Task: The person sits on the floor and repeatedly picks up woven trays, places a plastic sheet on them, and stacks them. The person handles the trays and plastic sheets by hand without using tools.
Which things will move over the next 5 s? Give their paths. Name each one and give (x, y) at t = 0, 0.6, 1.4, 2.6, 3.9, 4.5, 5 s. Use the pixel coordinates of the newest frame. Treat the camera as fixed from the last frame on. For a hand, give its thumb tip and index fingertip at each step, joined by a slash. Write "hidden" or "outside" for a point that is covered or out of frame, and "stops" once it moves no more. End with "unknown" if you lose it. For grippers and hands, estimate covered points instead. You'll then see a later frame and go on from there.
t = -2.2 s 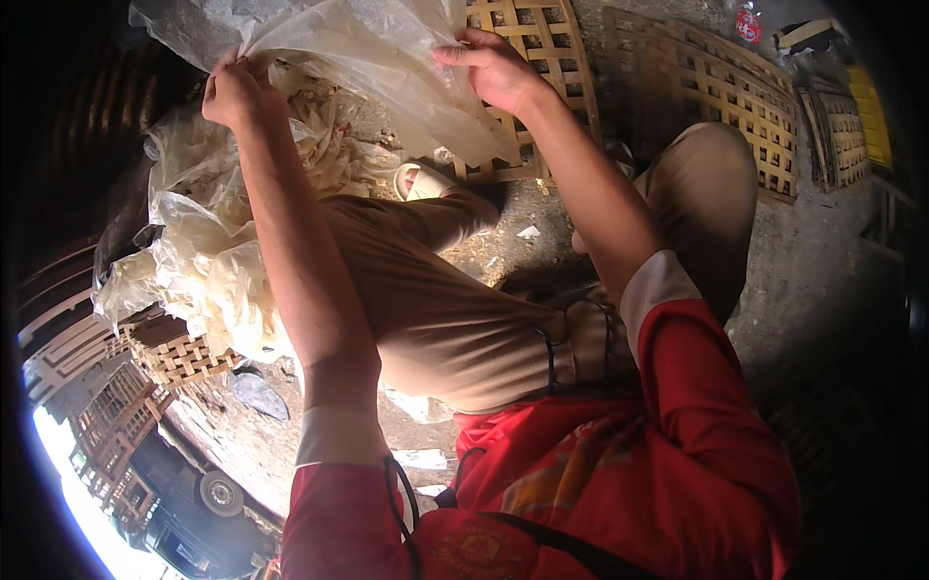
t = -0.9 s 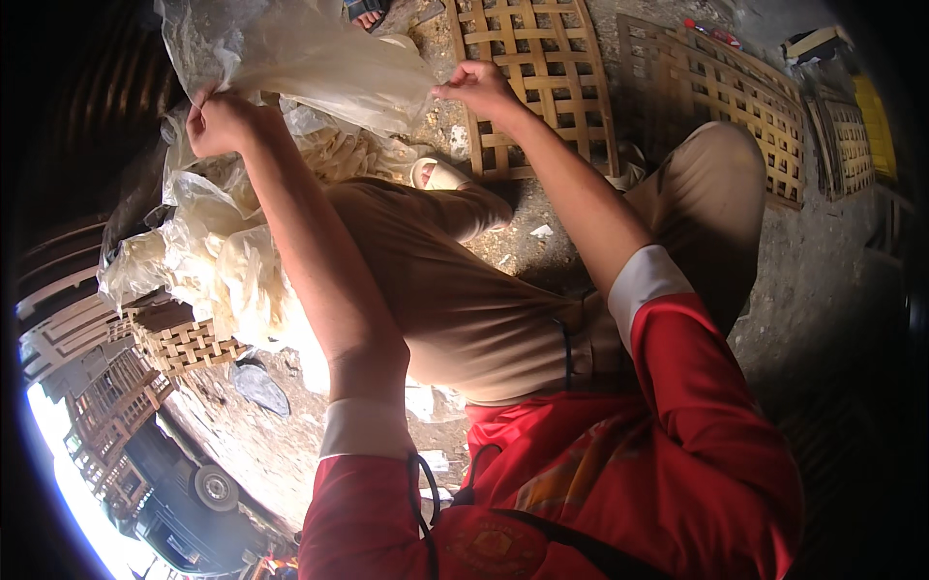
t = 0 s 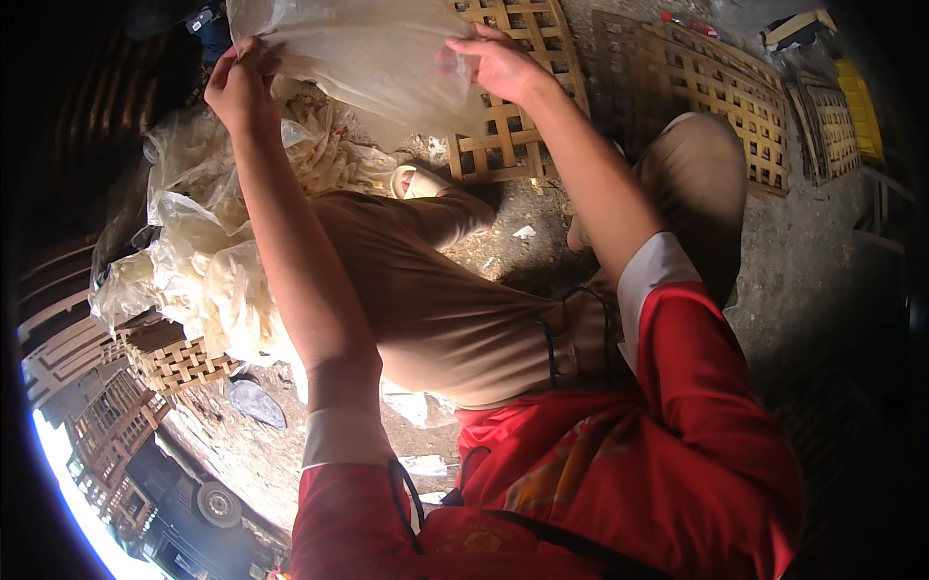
translucent plastic sheet: (363, 55) (554, 88) (551, 62) (512, 54) (519, 67) (524, 62) (570, 54)
left hand: (250, 41)/(258, 36) (498, 90)/(474, 103) (517, 141)/(505, 145) (469, 149)/(457, 154) (484, 159)/(463, 159) (477, 157)/(462, 160) (460, 155)/(447, 153)
right hand: (447, 45)/(442, 37) (573, 97)/(584, 96) (580, 98)/(592, 99) (552, 67)/(563, 60) (557, 154)/(552, 131) (555, 146)/(554, 146) (610, 71)/(609, 68)

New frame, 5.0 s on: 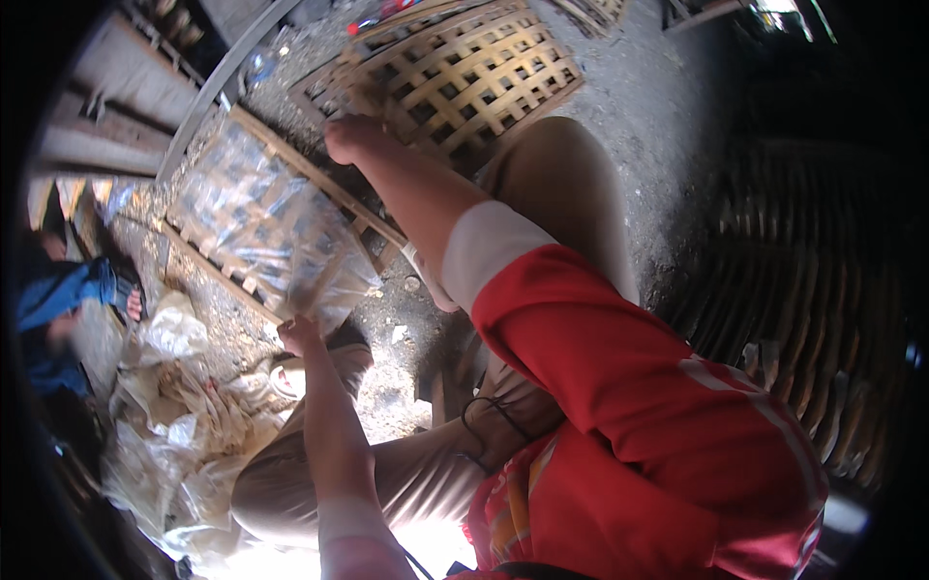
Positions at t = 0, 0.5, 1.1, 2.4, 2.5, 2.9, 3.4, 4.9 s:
woven bamboo tray: (472, 80) (472, 80) (481, 73) (629, 198) (629, 195) (638, 206) (648, 218) (647, 220)
left hand: (300, 314)/(291, 320) (242, 238)/(211, 229) (272, 328)/(256, 297) (296, 336)/(281, 301) (294, 339)/(280, 305) (296, 337)/(283, 302) (298, 341)/(283, 307) (297, 341)/(282, 311)
right hand: (338, 145)/(337, 139) (470, 57)/(470, 30) (499, 119)/(495, 129) (641, 230)/(651, 228) (643, 228)/(652, 227) (658, 235)/(671, 234) (678, 222)/(685, 221) (681, 210)/(689, 213)

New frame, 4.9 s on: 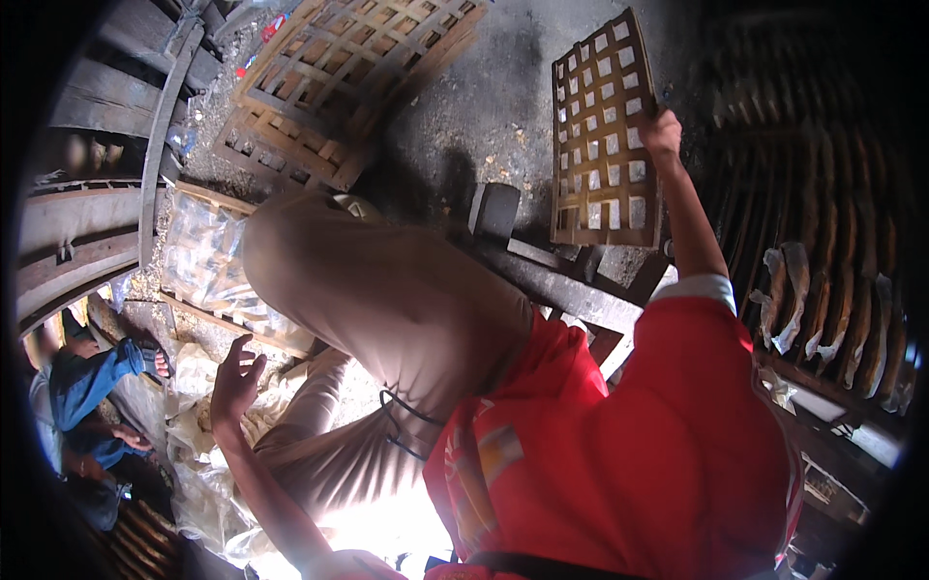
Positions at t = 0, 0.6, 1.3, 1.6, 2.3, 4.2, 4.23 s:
woven bamboo tray: (604, 133) (587, 132) (580, 130) (603, 132) (613, 128) (580, 134) (584, 133)
right hand: (636, 111)/(650, 112) (622, 118)/(633, 116) (611, 112)/(624, 112) (640, 108)/(651, 112) (646, 109)/(654, 113) (604, 117)/(620, 118) (608, 116)/(623, 117)

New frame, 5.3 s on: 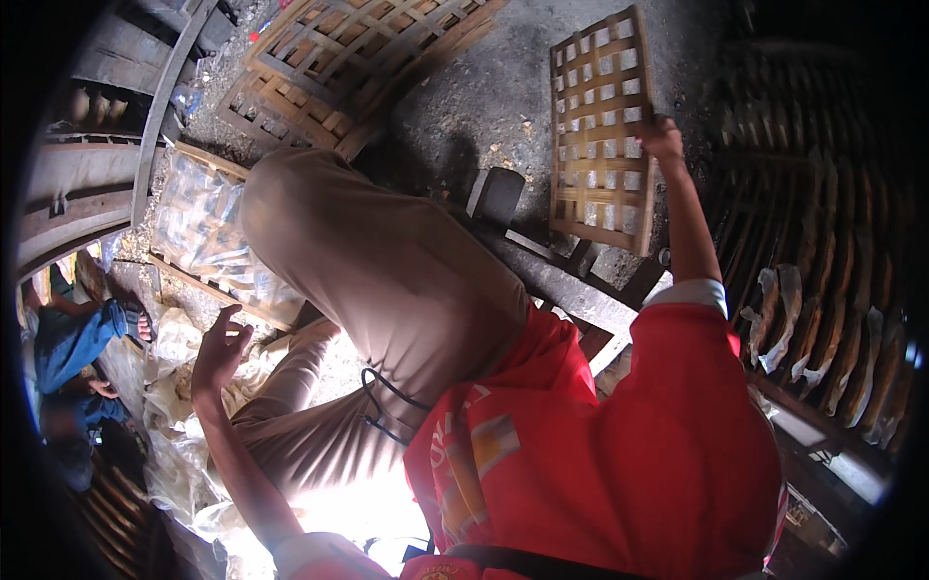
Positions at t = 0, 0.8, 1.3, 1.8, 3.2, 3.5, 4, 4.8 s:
woven bamboo tray: (599, 130) (646, 88) (615, 88) (580, 140) (180, 164) (88, 315) (168, 264) (237, 222)
left hand: (249, 330)/(238, 307) (245, 326)/(233, 301) (239, 338)/(225, 314) (243, 335)/(232, 313) (197, 330)/(178, 307) (101, 407)/(104, 358) (107, 405)/(108, 379) (108, 392)/(112, 376)
right hand: (637, 128)/(648, 123) (694, 111)/(708, 100) (680, 102)/(684, 80) (612, 149)/(620, 131) (315, 49)/(300, 18) (118, 213)/(108, 197) (128, 192)/(151, 181) (192, 163)/(217, 156)

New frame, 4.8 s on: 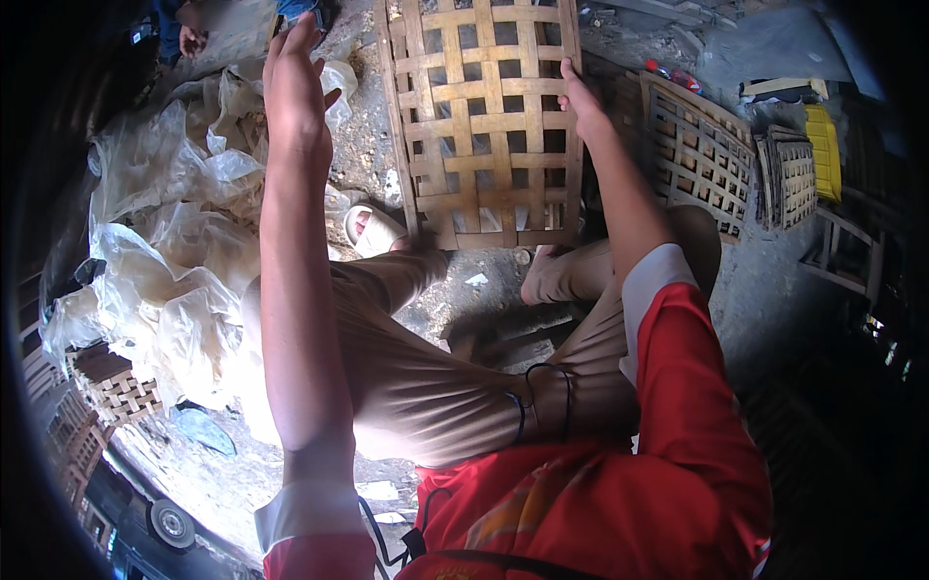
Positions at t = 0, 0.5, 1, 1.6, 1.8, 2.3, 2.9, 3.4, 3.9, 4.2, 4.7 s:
translucent plastic sheet: hidden (159, 161) (159, 161) (154, 161) (170, 179) (114, 333) (151, 351) (156, 376) (199, 472) (239, 509) (265, 517)
left hand: (305, 18)/(304, 19) (388, 18)/(367, 17) (275, 96)/(256, 89) (221, 170)/(221, 168) (95, 197)/(94, 202) (87, 440)/(89, 438) (82, 447)/(81, 439) (102, 491)/(96, 478) outside outside outside
right hand: (560, 61)/(559, 78) (533, 71)/(545, 57) (639, 137)/(644, 117) (606, 134)/(608, 121) (599, 135)/(600, 120) (576, 112)/(582, 100) (582, 113)/(587, 100) (543, 115)/(548, 90) (209, 456)/(150, 442) (235, 456)/(178, 432) (258, 427)/(239, 425)

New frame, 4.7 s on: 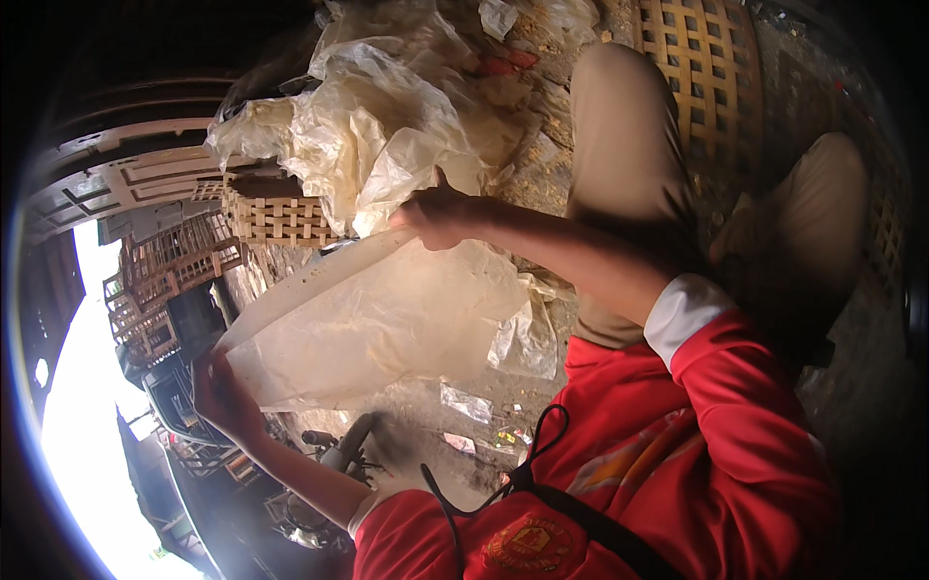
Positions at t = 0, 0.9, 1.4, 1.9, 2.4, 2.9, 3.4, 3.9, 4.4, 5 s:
translucent plastic sheet: (377, 319) (344, 145) outside outside (682, 95) (684, 86) (695, 82) (721, 83) stops
gray woven bamboo tray: (882, 199) (882, 199) (882, 199) (882, 199) (882, 199) (882, 199) (882, 199) (882, 199) (857, 194) (895, 298)
left hand: (215, 351)/(218, 346) (158, 254)/(158, 247) unknown
right hand: (427, 238)/(407, 232) outside (748, 23)/(740, 7) (690, 101)/(680, 104) (736, 163)/(734, 178) (747, 167)/(750, 169) (743, 153)/(762, 163) unknown

